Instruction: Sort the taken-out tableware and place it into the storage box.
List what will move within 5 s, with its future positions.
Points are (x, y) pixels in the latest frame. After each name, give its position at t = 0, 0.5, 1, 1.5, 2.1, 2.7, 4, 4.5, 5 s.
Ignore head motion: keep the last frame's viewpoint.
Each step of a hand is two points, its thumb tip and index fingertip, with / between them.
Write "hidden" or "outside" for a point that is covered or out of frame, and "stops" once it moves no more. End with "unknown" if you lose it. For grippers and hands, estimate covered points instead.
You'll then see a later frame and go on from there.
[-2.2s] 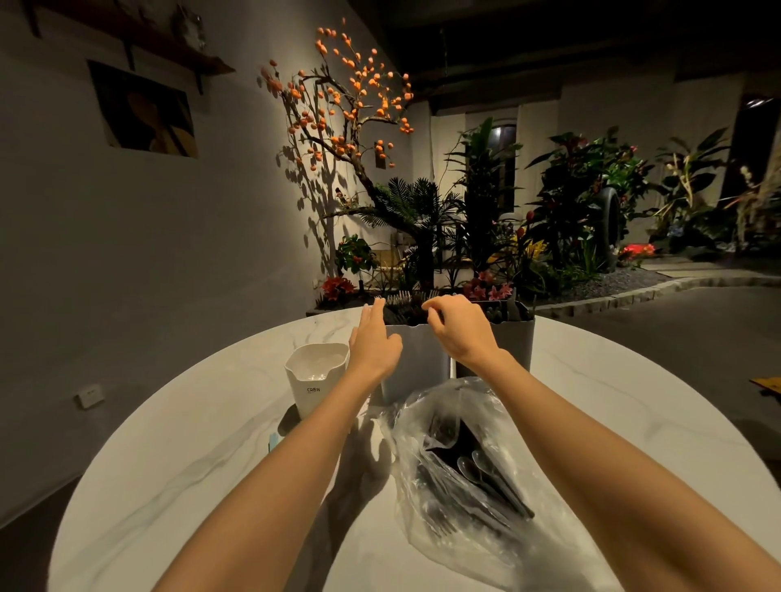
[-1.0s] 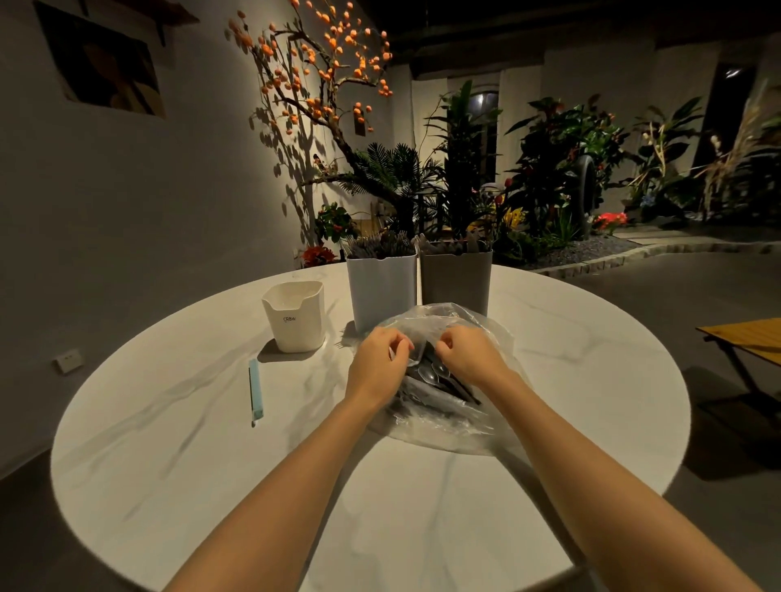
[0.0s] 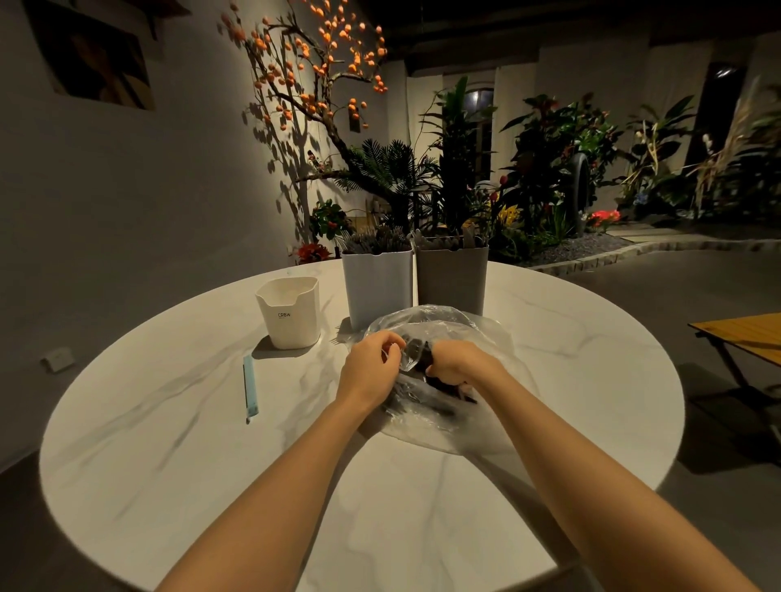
bunch of plastic knives: (442, 372) (453, 358) (465, 367) (461, 379) (452, 364) (453, 367) (450, 366) (446, 361) (455, 334)
black plastic fork: hidden hidden hidden hidden hidden hidden (466, 361) (473, 356) (491, 341)
left hand: (394, 340)/(402, 339) (411, 353)/(416, 343) (389, 336)/(386, 321) (401, 343)/(412, 337) (365, 360)/(377, 324) (394, 347)/(379, 329) (369, 316)/(378, 319) (360, 312)/(363, 311) (367, 326)/(357, 313)
right hand: (434, 373)/(436, 373) (442, 360)/(443, 361) (459, 379)/(459, 379) (440, 387)/(438, 378) (456, 371)/(451, 352) (457, 372)/(451, 356) (440, 367)/(441, 372) (442, 355)/(439, 364) (454, 335)/(456, 333)

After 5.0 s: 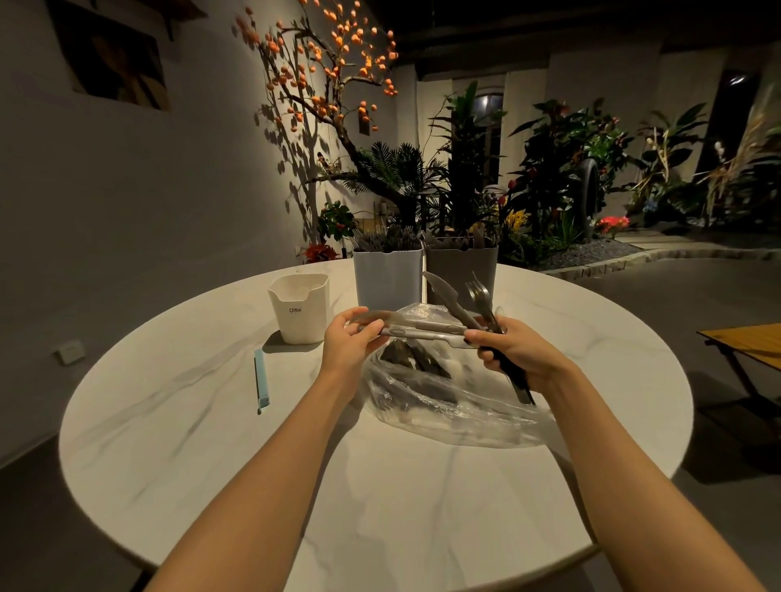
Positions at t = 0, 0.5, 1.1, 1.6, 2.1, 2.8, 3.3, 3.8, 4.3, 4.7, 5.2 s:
bunch of plastic knives: (464, 332) (463, 346) (474, 349) (482, 337) (442, 338) (457, 343) (431, 341) (401, 339) (377, 337) (408, 342) (399, 342)
black plastic fork: (500, 339) (490, 350) (487, 354) (498, 339) (464, 341) (473, 345) (461, 346) (450, 361) (460, 360) (449, 359) (450, 357)
left hand: (377, 323)/(367, 310) (391, 323)/(386, 315) (426, 358)/(424, 344) (391, 322)/(392, 318) (420, 309)/(429, 328) (365, 324)/(382, 328) (407, 316)/(425, 326) (385, 309)/(420, 321) (360, 304)/(384, 321) (433, 315)/(429, 321) (397, 316)/(407, 329)
right hand: (463, 333)/(465, 331) (454, 343)/(454, 352) (452, 342)/(449, 347) (471, 324)/(464, 333) (436, 328)/(430, 333) (443, 334)/(437, 342) (433, 337)/(423, 340) (424, 349)/(415, 370) (435, 341)/(432, 361) (427, 353)/(428, 339) (426, 326)/(416, 349)

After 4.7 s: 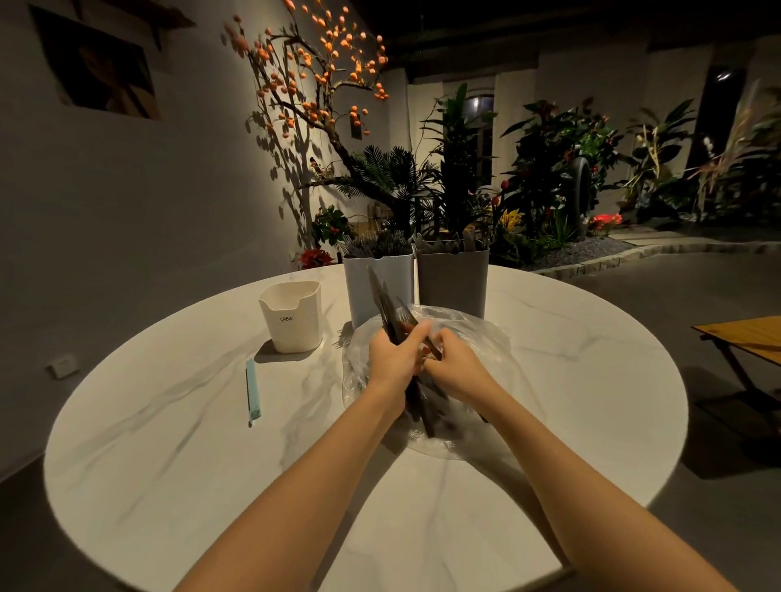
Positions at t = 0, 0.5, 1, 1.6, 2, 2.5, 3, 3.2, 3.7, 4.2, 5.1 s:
bunch of plastic knives: (400, 348) (391, 348) (384, 328) (396, 313) (416, 332) (420, 283) (422, 233) (425, 222) (405, 194) (427, 216) hidden
black plastic fork: (442, 364) (442, 363) (461, 358) (466, 338) (457, 342) (462, 307) (470, 240) (472, 227) (483, 201) (481, 206) (477, 219)
clear plastic utensil: hidden hidden hidden hidden hidden hidden (464, 267) (466, 256) (470, 245) (471, 249) (474, 251)
left hand: (425, 321)/(421, 326) (388, 322)/(399, 335) (373, 298)/(397, 320) (416, 303)/(419, 316) (428, 335)/(435, 362) (419, 266)/(436, 298) (428, 219)/(425, 239) (429, 208)/(438, 232) (415, 192)/(422, 213) (456, 228)/(431, 222) (440, 235)/(445, 225)
right hand: (419, 359)/(420, 345) (418, 332)/(407, 356) (442, 326)/(433, 342) (437, 309)/(432, 329) (431, 320)/(430, 350) (436, 281)/(431, 300) (452, 222)/(441, 237) (458, 212)/(447, 225) (471, 196)/(458, 210) (469, 201)/(457, 213) (464, 208)/(452, 224)

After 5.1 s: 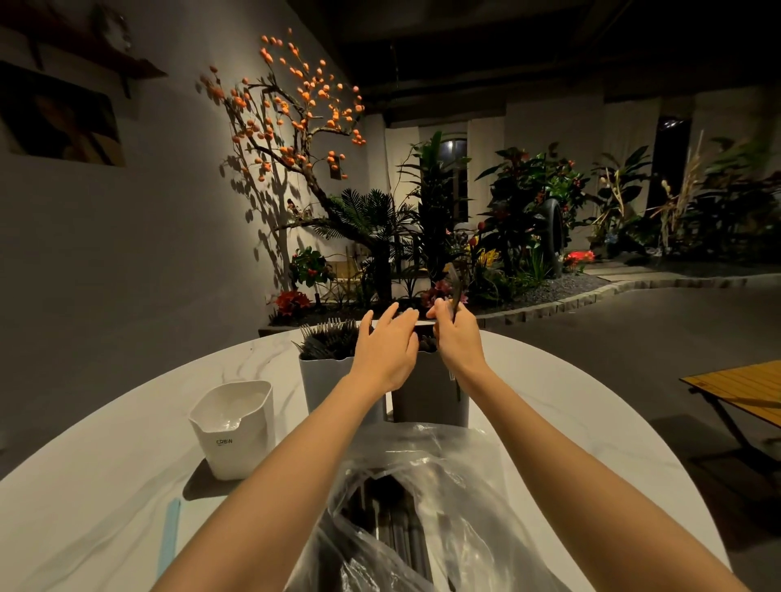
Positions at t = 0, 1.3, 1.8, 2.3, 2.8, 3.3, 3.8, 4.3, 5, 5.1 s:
black plastic fork: (455, 311) (312, 326) (307, 317) (331, 329) hidden hidden hidden hidden hidden hidden
clear plastic utensil: (453, 349) (387, 353) (384, 362) (385, 364) (384, 367) (374, 376) (340, 395) (302, 409) (244, 409) hidden
left hand: (413, 327)/(418, 313) (255, 288)/(260, 285) (259, 280)/(261, 271) (313, 310)/(321, 304) (321, 340)/(320, 330) (348, 370)/(367, 399) (335, 375)/(350, 406) (300, 389)/(317, 406) (208, 401)/(223, 400) (205, 402)/(222, 401)
right hand: (439, 299)/(426, 316) (387, 343)/(380, 349) (384, 348)/(387, 354) (376, 349)/(374, 360) (367, 341)/(356, 347) (358, 345)/(339, 349) (341, 356)/(321, 368) (293, 385)/(290, 388) (258, 383)/(259, 400) (263, 388)/(269, 394)

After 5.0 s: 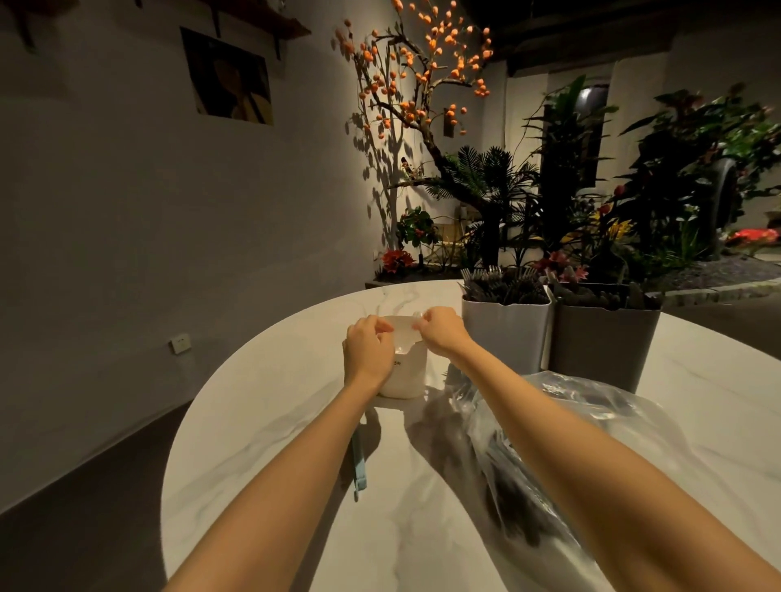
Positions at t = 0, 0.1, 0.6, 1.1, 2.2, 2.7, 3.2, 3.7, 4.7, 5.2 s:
clear plastic bag: (561, 482) (561, 482) (561, 482) (561, 482) (579, 464) (600, 487) (598, 504) (591, 502) (582, 493) (578, 488)
bunch of black plastic forks: hidden hidden hidden hidden hidden (574, 462) (585, 456) (596, 460) (599, 479) (614, 479)
left hand: (380, 327)/(391, 328) (377, 328)/(391, 329) (411, 314)/(420, 323) (502, 343)/(516, 357) (505, 437)/(505, 382) (518, 478)/(534, 396) (549, 445)/(544, 408) (592, 493)/(558, 439) (515, 452)/(526, 410) (522, 441)/(524, 407)
right hand: (418, 319)/(417, 334) (421, 324)/(422, 332) (443, 299)/(432, 307) (539, 326)/(525, 349) (609, 439)/(606, 441) (540, 459)/(557, 449) (564, 454)/(571, 453) (577, 434)/(561, 442) (591, 471)/(575, 479) (586, 468)/(588, 483)

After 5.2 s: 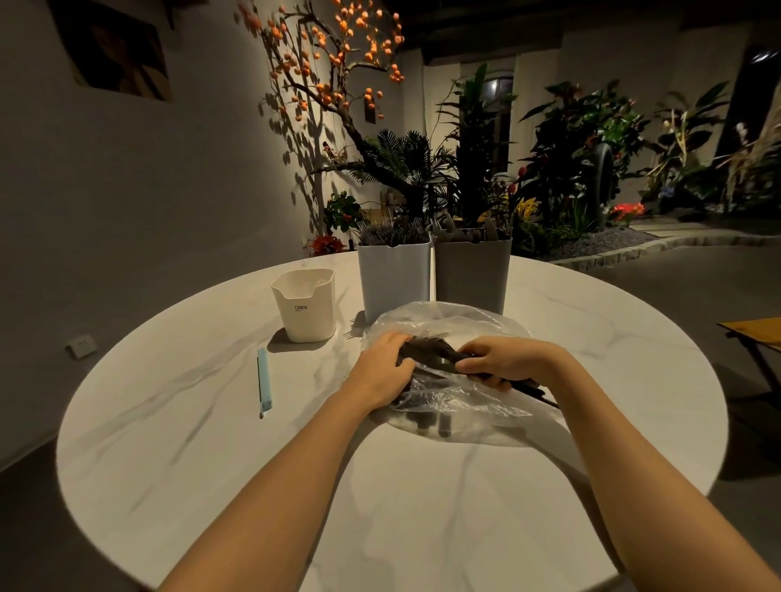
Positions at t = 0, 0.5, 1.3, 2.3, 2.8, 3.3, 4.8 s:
bunch of black plastic forks: (476, 367) (485, 358) (499, 343) (485, 342) (480, 336) (453, 350) (416, 346)
left hand: (410, 355)/(413, 330) (399, 334)/(402, 312) (384, 317)/(397, 321) (397, 313)/(415, 318) (370, 306)/(378, 320) (411, 318)/(420, 319) (385, 311)/(404, 319)
right hand: (456, 364)/(458, 375) (467, 359)/(469, 370) (470, 342)/(473, 348) (457, 335)/(461, 348) (454, 321)/(449, 338) (432, 324)/(433, 351) (410, 333)/(422, 347)

